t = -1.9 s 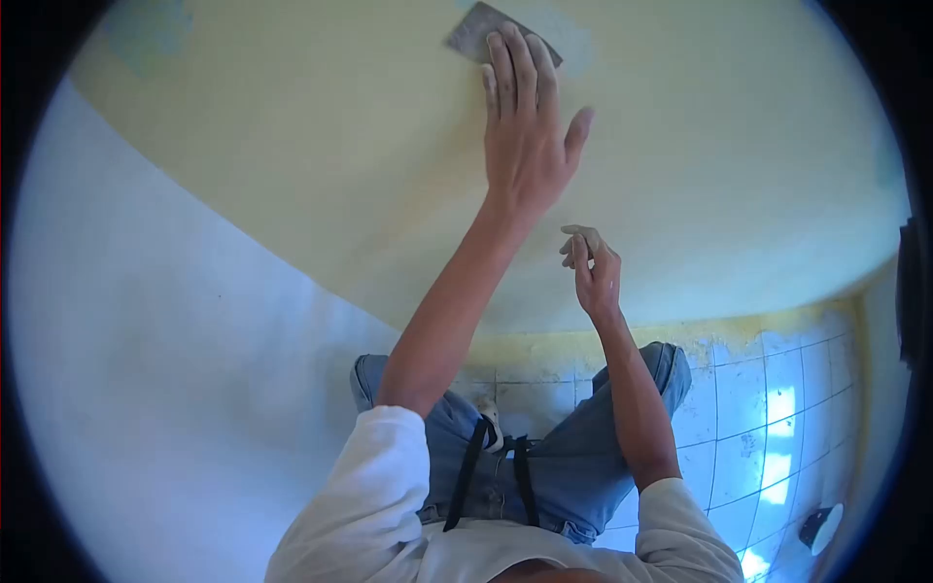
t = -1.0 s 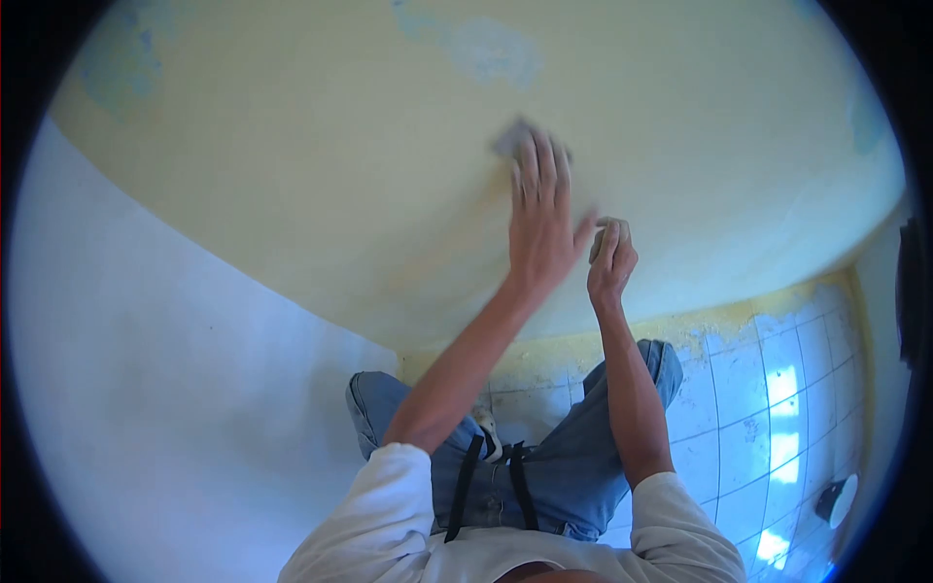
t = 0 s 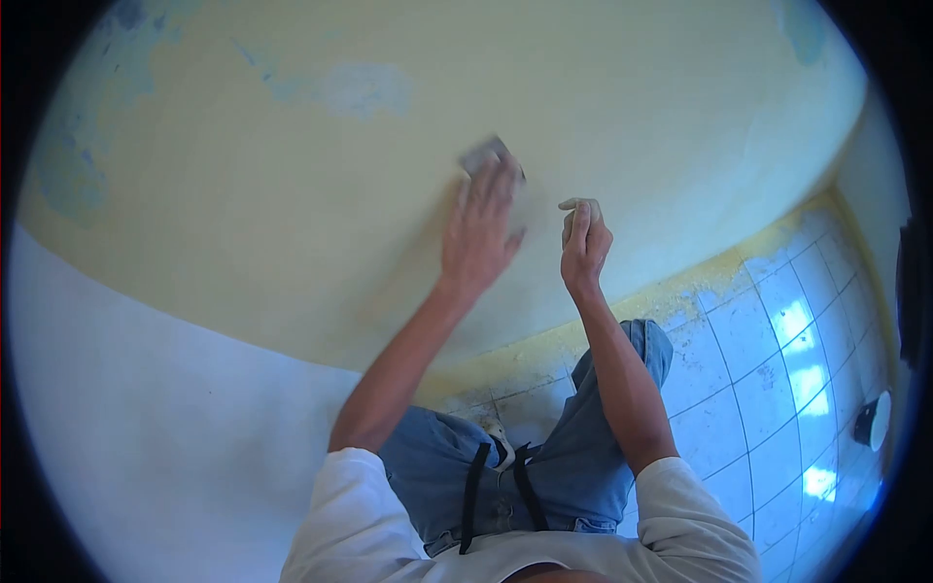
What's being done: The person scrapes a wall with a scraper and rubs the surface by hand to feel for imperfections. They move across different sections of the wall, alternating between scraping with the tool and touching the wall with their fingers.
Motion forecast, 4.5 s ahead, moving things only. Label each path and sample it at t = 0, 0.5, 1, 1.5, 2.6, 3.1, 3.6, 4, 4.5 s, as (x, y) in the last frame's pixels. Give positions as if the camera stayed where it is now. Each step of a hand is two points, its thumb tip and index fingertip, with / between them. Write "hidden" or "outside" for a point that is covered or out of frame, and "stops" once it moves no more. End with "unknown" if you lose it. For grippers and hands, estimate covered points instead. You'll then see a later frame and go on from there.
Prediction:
grey sandpaper sheet: (491, 163) (478, 102) (510, 137) (489, 96) (517, 144) (548, 112) (557, 85) (530, 78) (620, 49)
left hand: (521, 225)/(512, 166) (507, 180)/(503, 111) (514, 207)/(519, 142) (504, 175)/(510, 109) (495, 189)/(510, 143) (512, 194)/(521, 144) (518, 183)/(529, 132) (521, 224)/(510, 161) (561, 226)/(550, 162)
right hand: (585, 202)/(564, 207) (602, 204)/(581, 209) (580, 204)/(563, 210) (583, 203)/(565, 209) (515, 220)/(525, 158) (537, 145)/(565, 88) (536, 142)/(544, 92) (511, 142)/(519, 86) (551, 84)/(601, 41)

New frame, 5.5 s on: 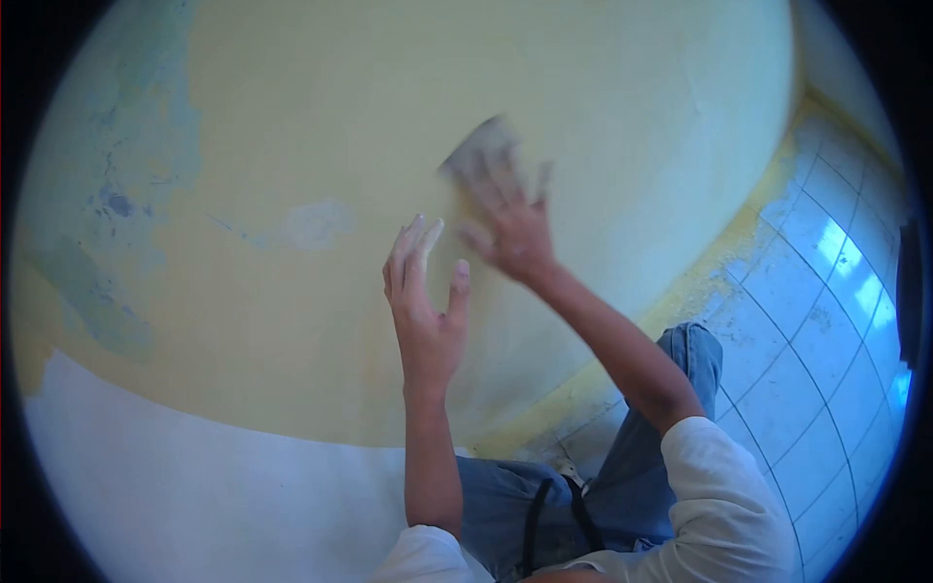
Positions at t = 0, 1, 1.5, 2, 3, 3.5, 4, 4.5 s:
grey sandpaper sheet: (480, 152) (486, 168) (560, 109) (464, 143) (444, 133) (530, 18) outside outside
left hand: (468, 268)/(440, 229) (485, 281)/(472, 248) (505, 280)/(494, 245) (487, 244)/(469, 205) (464, 277)/(447, 233) (447, 298)/(431, 256) (460, 271)/(441, 229) (455, 289)/(425, 228)
right hand: (461, 220)/(460, 167) (480, 228)/(476, 178) (515, 166)/(529, 117) (472, 205)/(457, 155) (475, 182)/(453, 133) (482, 67)/(504, 14) outside (427, 37)/outside

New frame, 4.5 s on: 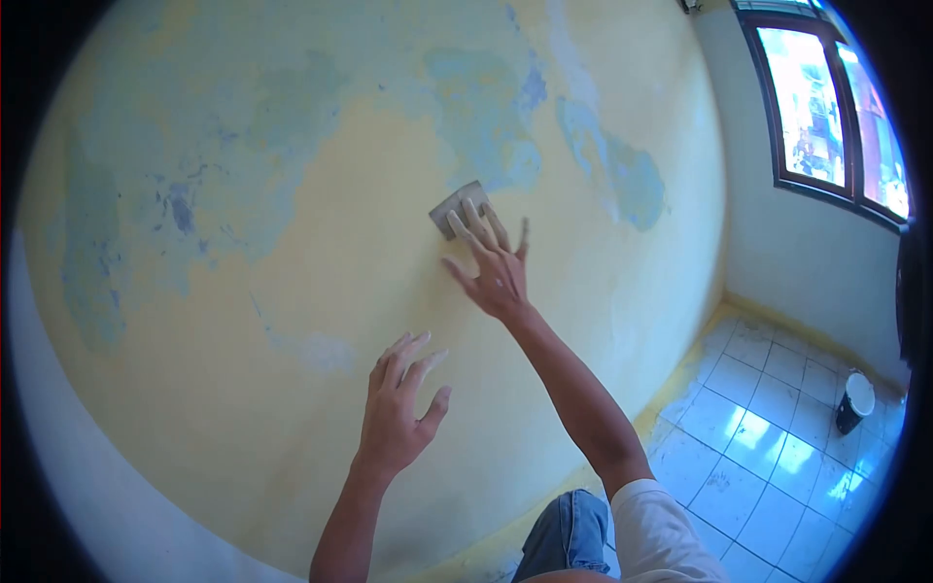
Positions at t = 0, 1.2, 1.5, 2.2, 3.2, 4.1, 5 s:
grey sandpaper sheet: (459, 210) (440, 215) (422, 259) (305, 252) (182, 363) (167, 379) (209, 411)
left hand: (444, 392)/(441, 354) (459, 377)/(453, 340) (413, 410)/(404, 373) (323, 495)/(312, 474) (250, 501)/(240, 485) (239, 511)/(231, 497) (220, 518)/(215, 508)
right hand: (461, 250)/(470, 208) (439, 278)/(440, 223) (435, 299)/(435, 252) (315, 313)/(294, 269) (218, 398)/(180, 375) (199, 391)/(155, 379) (237, 429)/(208, 412)

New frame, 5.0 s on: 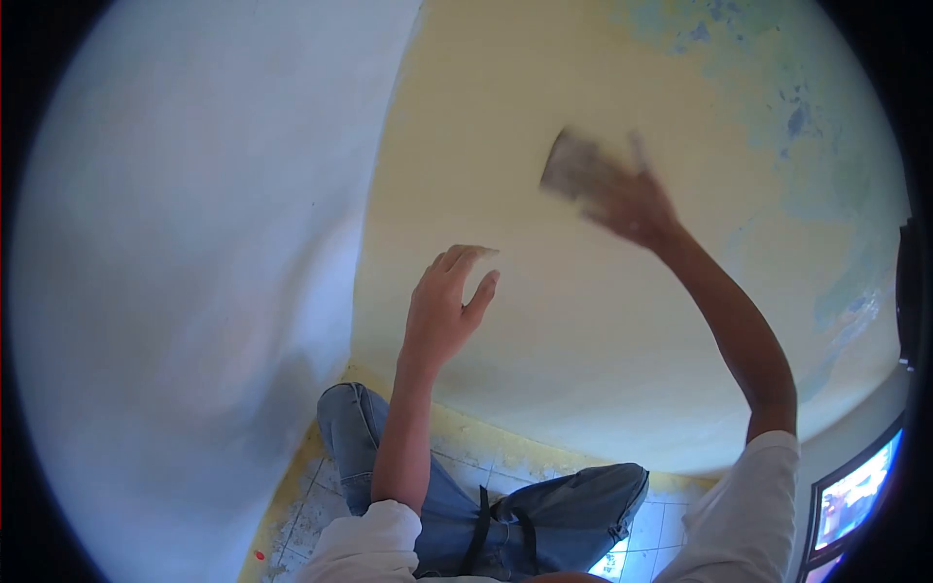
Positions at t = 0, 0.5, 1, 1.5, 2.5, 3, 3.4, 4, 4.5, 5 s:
grey sandpaper sheet: (570, 165) (552, 226) (563, 196) (585, 214) (589, 268) (587, 264) (624, 279) (624, 223) (640, 226) (543, 272)
left hand: (493, 274)/(491, 255) (491, 278)/(485, 260) (507, 294)/(499, 275) (524, 310)/(519, 289) (611, 335)/(577, 277) (602, 315)/(590, 271) (657, 304)/(615, 261) (654, 260)/(614, 208) (673, 271)/(656, 207) (598, 294)/(554, 258)
right hand: (580, 212)/(565, 164) (569, 278)/(539, 242) (576, 250)/(559, 213) (607, 256)/(586, 227) (599, 310)/(586, 292) (518, 409)/(523, 413) (539, 399)/(536, 385) (546, 400)/(543, 399) (537, 417)/(532, 408) (537, 408)/(531, 400)

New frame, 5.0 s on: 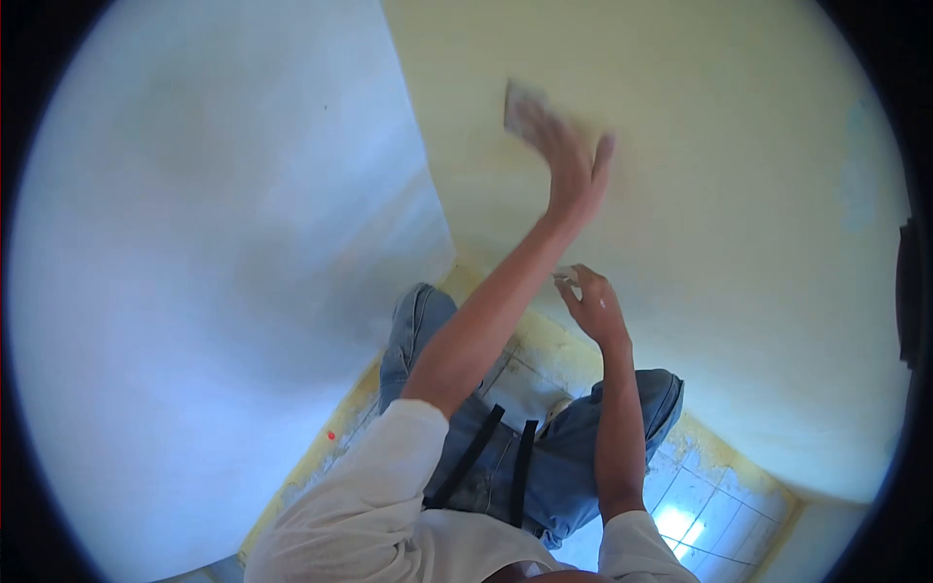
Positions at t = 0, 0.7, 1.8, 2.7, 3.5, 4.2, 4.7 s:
grey sandpaper sheet: (526, 112) (498, 16) (469, 93) (449, 68) (465, 137) (450, 67) (448, 135)
left hand: (610, 138)/(540, 98) (586, 46)/(510, 2) (552, 116)/(487, 85) (526, 87)/(464, 55) (511, 139)/(466, 121) (516, 85)/(461, 57) (495, 135)/(455, 128)
right hand: (561, 285)/(559, 276) (552, 288)/(553, 280) (542, 295)/(543, 287) (540, 300)/(540, 292) (507, 254)/(507, 245) (503, 271)/(502, 259) (507, 285)/(507, 274)

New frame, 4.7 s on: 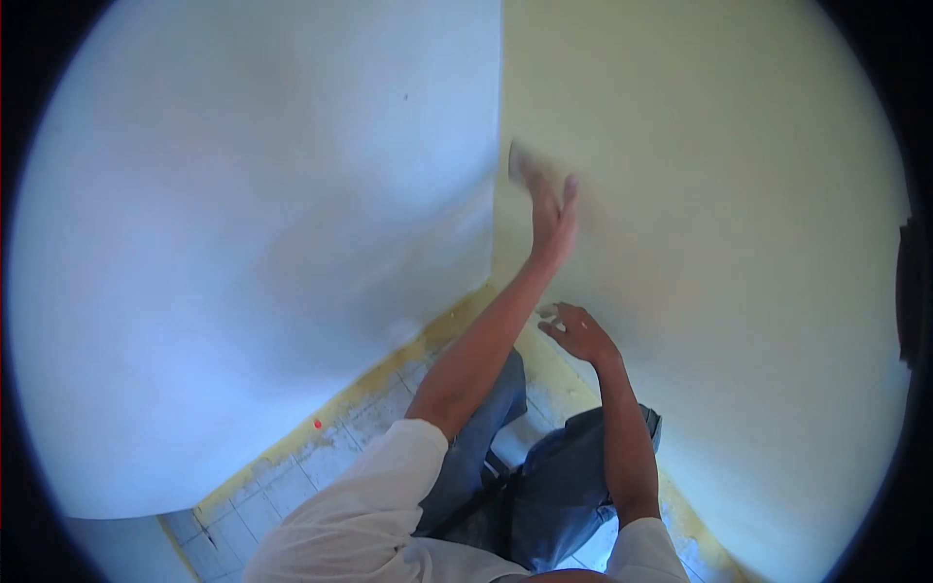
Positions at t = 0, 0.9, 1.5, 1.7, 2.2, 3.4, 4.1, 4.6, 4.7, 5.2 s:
grey sandpaper sheet: (523, 163) (506, 174) (511, 188) (526, 145) (515, 210) (566, 167) (563, 183) (574, 194) (565, 223) (559, 232)
left hand: (573, 178)/(530, 157) (557, 180)/(517, 161) (558, 194)/(520, 178) (571, 194)/(527, 158) (555, 198)/(521, 196) (632, 208)/(573, 171) (617, 221)/(565, 184) (625, 222)/(571, 186) (613, 232)/(563, 209) (603, 242)/(565, 223)
right hand: (541, 329)/(543, 317) (538, 324)/(537, 312) (534, 327)/(533, 312) (538, 327)/(537, 316) (534, 328)/(531, 312) (537, 317)/(538, 301) (563, 323)/(564, 308) (567, 326)/(570, 312) (568, 333)/(571, 321) (583, 347)/(585, 334)

